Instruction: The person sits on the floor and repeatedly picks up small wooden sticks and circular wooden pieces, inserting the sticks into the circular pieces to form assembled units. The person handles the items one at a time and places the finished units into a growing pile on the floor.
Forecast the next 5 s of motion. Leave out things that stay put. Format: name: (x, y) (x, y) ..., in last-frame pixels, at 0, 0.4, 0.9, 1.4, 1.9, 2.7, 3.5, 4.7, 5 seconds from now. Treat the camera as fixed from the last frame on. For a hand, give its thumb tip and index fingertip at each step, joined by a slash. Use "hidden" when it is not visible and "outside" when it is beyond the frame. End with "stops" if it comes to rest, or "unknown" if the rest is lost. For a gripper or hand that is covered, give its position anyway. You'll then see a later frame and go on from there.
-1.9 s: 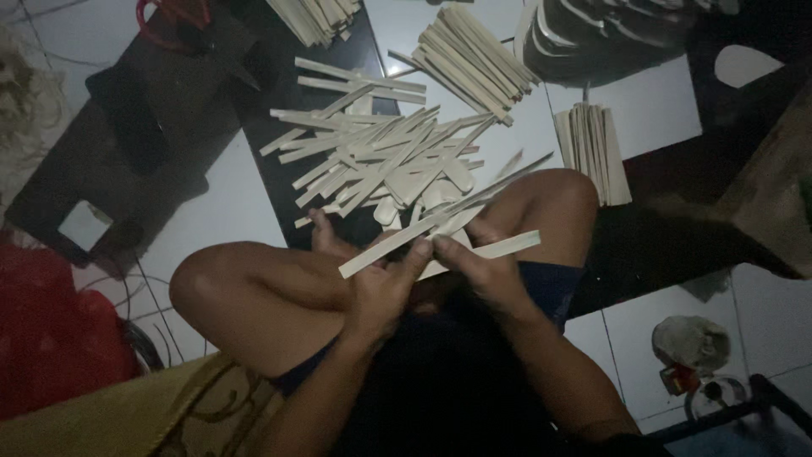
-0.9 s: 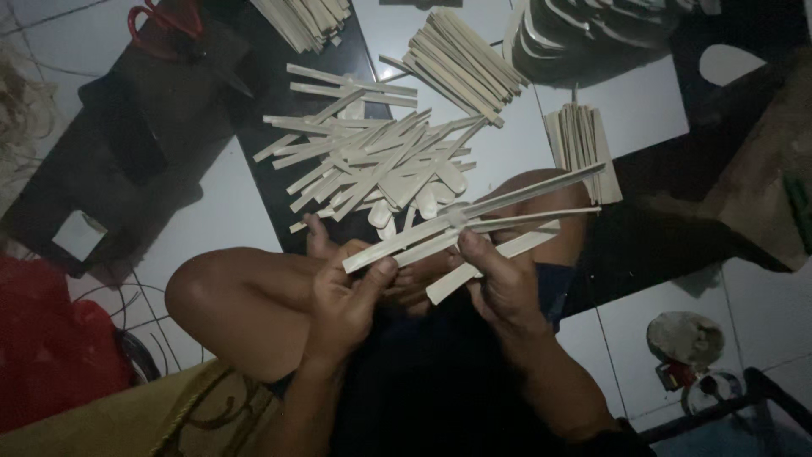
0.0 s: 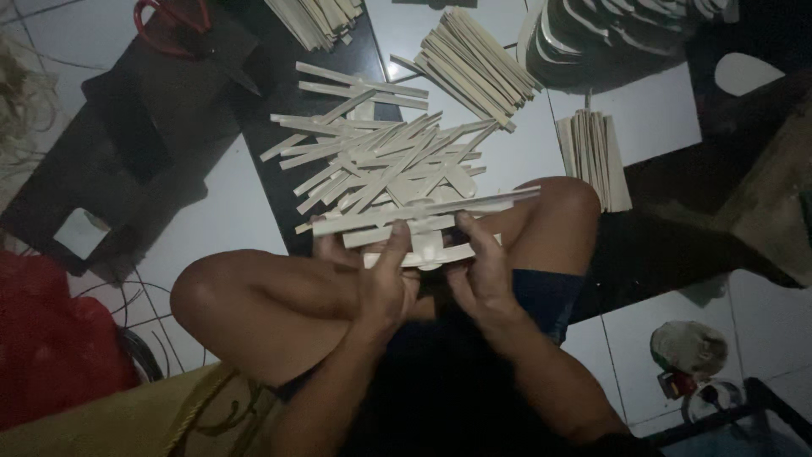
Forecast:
wooden piece with several cross sticks: (425, 228) (415, 229) (443, 257) (424, 239) (369, 223) (361, 196) (416, 214) (406, 229) (409, 231)
flat wooden stick: hidden hidden hidden hidden hidden (648, 126) (491, 215) (497, 245) (476, 244)
left hand: (397, 226)/(406, 207) (410, 230)/(407, 218) (449, 260)/(446, 259) (414, 237)/(419, 236) (362, 226)/(359, 223) (352, 210)/(356, 193) (421, 247)/(423, 234) stops
right hand: (466, 214)/(448, 213) (482, 231)/(488, 213) (432, 213)/(432, 212) (427, 237)/(433, 198) (541, 197)/(547, 189) (636, 155)/(640, 152) (464, 226)/(462, 237) (436, 249)/(434, 236) (446, 245)/(445, 232)

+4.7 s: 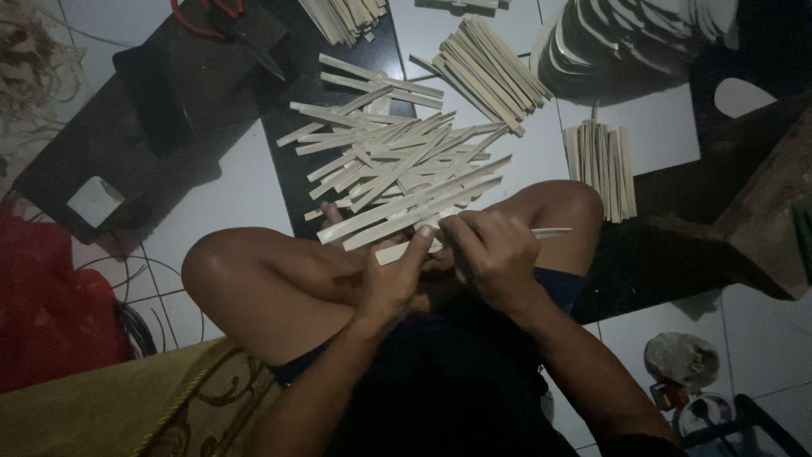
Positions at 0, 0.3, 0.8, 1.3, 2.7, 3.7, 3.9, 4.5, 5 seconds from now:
wooden piece with several cross sticks: (421, 213) (424, 215) (430, 216) (434, 221) (456, 220) (445, 220) (446, 225) (441, 220) (440, 217)
flat wooden stick: (510, 231) (489, 230) (478, 236) (480, 237) (484, 238) (484, 238) (499, 237) (469, 235) (490, 228)
right hand: (449, 234)/(449, 219) (459, 230)/(460, 217) (458, 234)/(454, 223) (455, 237)/(456, 226) (458, 236)/(452, 220) (468, 237)/(468, 224) (470, 234)/(468, 223) (463, 234)/(459, 221) (466, 257)/(457, 235)

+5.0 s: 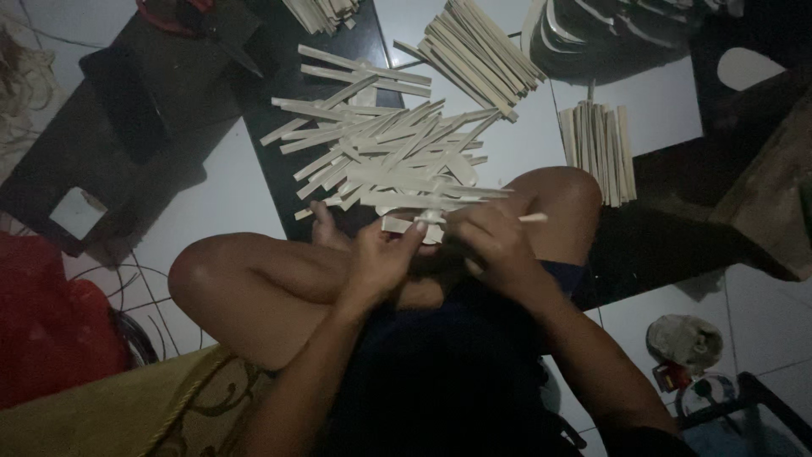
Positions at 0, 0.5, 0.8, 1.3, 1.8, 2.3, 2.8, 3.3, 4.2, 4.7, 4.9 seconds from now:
wooden piece with several cross sticks: (431, 211) (430, 214) (443, 230) (435, 214) (449, 224) (452, 224) (441, 234) (453, 231) (452, 221) (453, 242) (425, 207)
flat wooden stick: (482, 220) (439, 231) (454, 250) (445, 255) (439, 251) (440, 257) (430, 264) (429, 254) (433, 244) (441, 248) (418, 229)
left hand: (422, 229)/(425, 225) (426, 223)/(423, 213) (426, 227)/(425, 226) (423, 219)/(426, 206) (428, 226)/(414, 185) (441, 219)/(444, 198) (431, 232)/(430, 209) (440, 223)/(438, 206) (441, 227)/(442, 220) (451, 241)/(450, 240) (429, 217)/(434, 216)
right hand: (459, 250)/(448, 228) (449, 225)/(446, 215) (443, 226)/(434, 206) (442, 216)/(435, 199) (434, 221)/(434, 206) (431, 202)/(438, 202) (435, 209)/(434, 184) (432, 196)/(438, 193) (435, 192)/(443, 182) (438, 178)/(444, 172) (436, 185)/(457, 134)

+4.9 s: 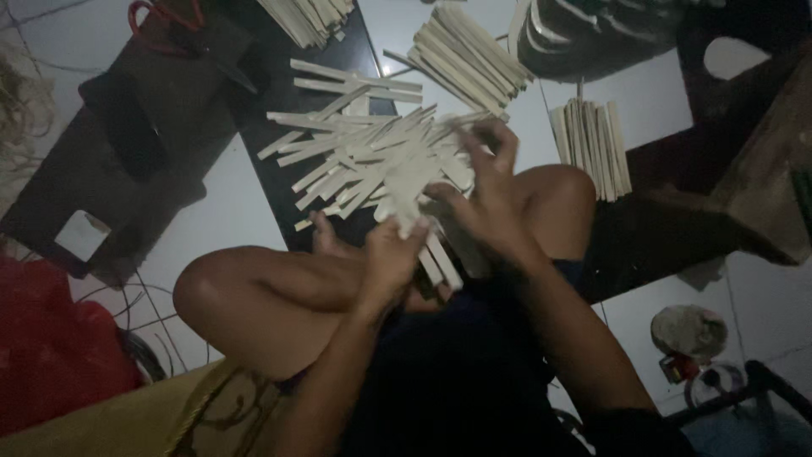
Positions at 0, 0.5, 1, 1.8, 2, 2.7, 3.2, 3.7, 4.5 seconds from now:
wooden piece with several cross sticks: (421, 209) (372, 190) (420, 195) (448, 202) (446, 194) (465, 0) outside stops
flat wooden stick: (414, 231) (367, 205) (420, 205) (450, 213) (451, 204) (464, 13) hidden hidden hidden
flat wooden stick: hidden hidden hidden hidden hidden hidden hidden (458, 54) (476, 64)
left hand: (425, 219)/(430, 217) (363, 195)/(385, 184) (400, 222)/(396, 204) (385, 200)/(409, 195) (394, 203)/(404, 185) (353, 206)/(368, 197) (365, 205)/(377, 201) (353, 196)/(362, 192) (363, 185)/(365, 166)
right hand: (430, 187)/(448, 136) (478, 192)/(468, 172) (458, 195)/(458, 191) (446, 206)/(447, 190) (456, 192)/(443, 182) (529, 19)/(502, 36) (473, 132)/(477, 129) (472, 80)/(475, 80) (496, 93)/(499, 90)

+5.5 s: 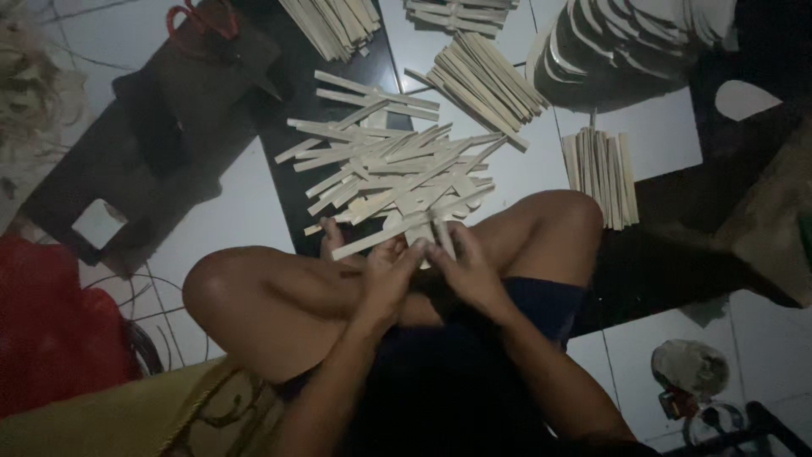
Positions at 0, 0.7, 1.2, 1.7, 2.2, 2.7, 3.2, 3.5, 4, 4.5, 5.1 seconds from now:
flat wooden stick: (443, 237) (498, 265) (499, 257) (478, 252) (479, 254) (480, 256) (479, 262) (478, 260) (482, 284) (487, 310) hidden
rounded wooden piece with cross stick: (416, 231) (415, 238) (420, 244) (427, 247) (444, 260) (431, 246) (434, 255) (432, 261) (432, 258) (431, 247) (429, 244)
left hand: (420, 242)/(421, 226) (421, 238)/(425, 235) (421, 241)/(423, 232) (426, 247)/(430, 236) (446, 267)/(449, 259) (429, 249)/(431, 237) (435, 260)/(434, 246) (439, 266)/(441, 257) (439, 261)/(438, 249) (435, 251)/(433, 233) (436, 250)/(438, 240)
right hand: (430, 246)/(431, 234) (442, 259)/(437, 236) (439, 260)/(442, 238) (448, 251)/(443, 246) (447, 254)/(447, 247) (453, 251)/(451, 236) (462, 259)/(456, 250) (456, 265)/(448, 256) (453, 258)/(453, 248) (453, 252)/(452, 237) (448, 251)/(453, 236)

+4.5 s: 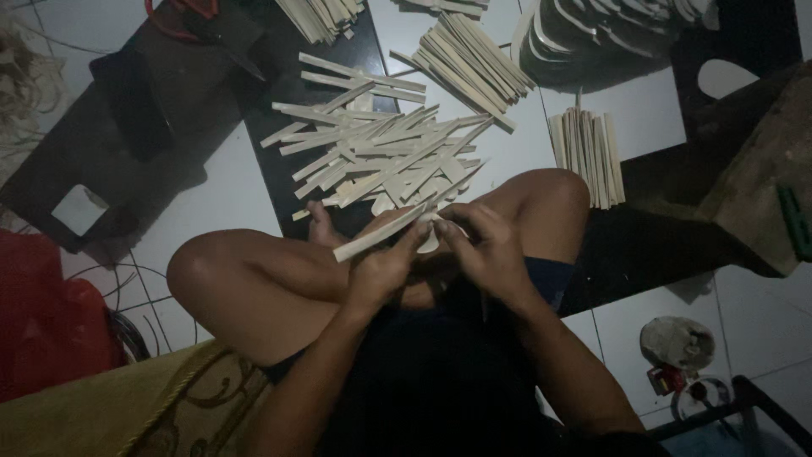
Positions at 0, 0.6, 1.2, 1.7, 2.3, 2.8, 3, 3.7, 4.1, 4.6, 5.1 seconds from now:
flat wooden stick: (481, 282) hidden hidden hidden (469, 275) (480, 264) (478, 266) (469, 270) (469, 237) (490, 240) (505, 224)
rounded wooden piece with cross stick: (422, 222) (420, 220) (428, 228) (423, 219) (439, 229) (442, 236) (443, 237) (440, 235) (434, 225) (431, 228) (441, 222)
left hand: (427, 226)/(424, 209) (428, 226)/(431, 217) (434, 232)/(433, 218) (418, 221)/(419, 210) (435, 230)/(434, 210) (435, 233)/(437, 221) (434, 239)/(435, 233) (428, 235)/(431, 223) (422, 233)/(419, 213) (422, 233)/(424, 224) (431, 230)/(433, 219)
right hand: (444, 226)/(443, 211) (439, 225)/(444, 210) (451, 231)/(444, 218) (449, 220)/(447, 205) (456, 226)/(449, 218) (451, 240)/(444, 228) (450, 239)/(442, 233) (450, 235)/(446, 230) (458, 234)/(454, 221) (448, 239)/(452, 221) (438, 241)/(436, 226)

